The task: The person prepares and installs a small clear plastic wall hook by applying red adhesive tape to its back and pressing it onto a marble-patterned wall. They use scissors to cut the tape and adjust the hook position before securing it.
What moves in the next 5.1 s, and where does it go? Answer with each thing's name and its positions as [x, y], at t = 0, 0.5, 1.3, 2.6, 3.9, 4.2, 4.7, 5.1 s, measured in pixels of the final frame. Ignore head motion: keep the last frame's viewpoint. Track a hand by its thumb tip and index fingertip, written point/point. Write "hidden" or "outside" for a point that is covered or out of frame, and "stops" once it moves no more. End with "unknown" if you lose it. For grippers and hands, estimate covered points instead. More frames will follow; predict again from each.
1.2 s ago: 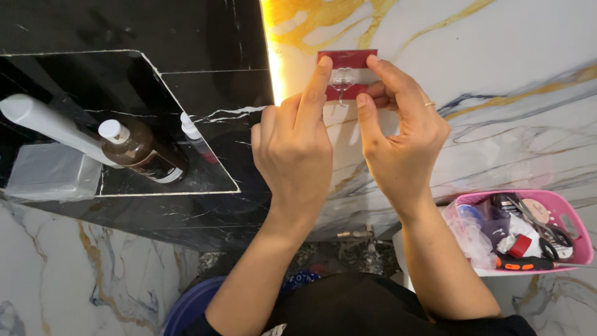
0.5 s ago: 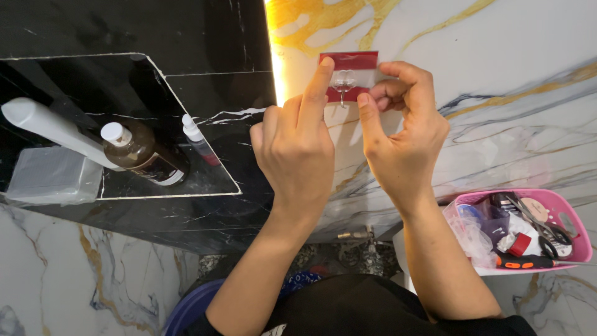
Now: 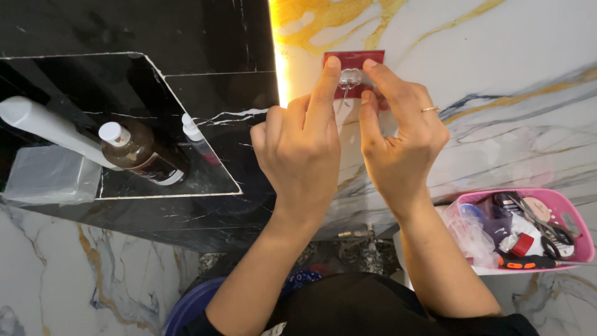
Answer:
left hand: [320, 103]/[329, 62] [320, 103]/[326, 64] [323, 99]/[328, 65] [317, 100]/[327, 65] [320, 110]/[341, 68] [333, 91]/[344, 58] [320, 84]/[336, 57] [330, 84]/[336, 59]
right hand: [370, 93]/[372, 67] [370, 94]/[373, 63] [370, 92]/[373, 65] [365, 92]/[374, 66] [366, 84]/[369, 63] [356, 84]/[360, 55] [363, 99]/[456, 29] [363, 101]/[459, 25]

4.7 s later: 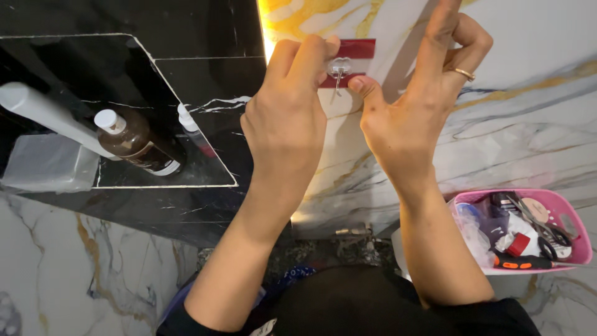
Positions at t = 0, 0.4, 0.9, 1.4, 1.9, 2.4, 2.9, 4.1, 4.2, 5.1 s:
clear plastic wall hook with red tape: [342, 64] [342, 64] [343, 65] [342, 67] [343, 69] [343, 71] [342, 69] [347, 71] [348, 74] [350, 80]
left hand: [313, 74]/[328, 46] [322, 75]/[328, 48] [312, 79]/[312, 47] [317, 86]/[331, 57] [328, 80]/[331, 57] [347, 82]/[334, 63] [331, 74]/[332, 63] [314, 94]/[335, 61] [318, 92]/[335, 60] [324, 97]/[338, 66]
right hand: [357, 92]/[448, 19] [357, 94]/[451, 14] [358, 95]/[454, 19] [369, 88]/[460, 9] [352, 83]/[494, 1] [340, 68]/[455, 18] [371, 82]/[504, 12] [366, 61]/[491, 11] [366, 65]/[490, 15] [361, 86]/[490, 17]

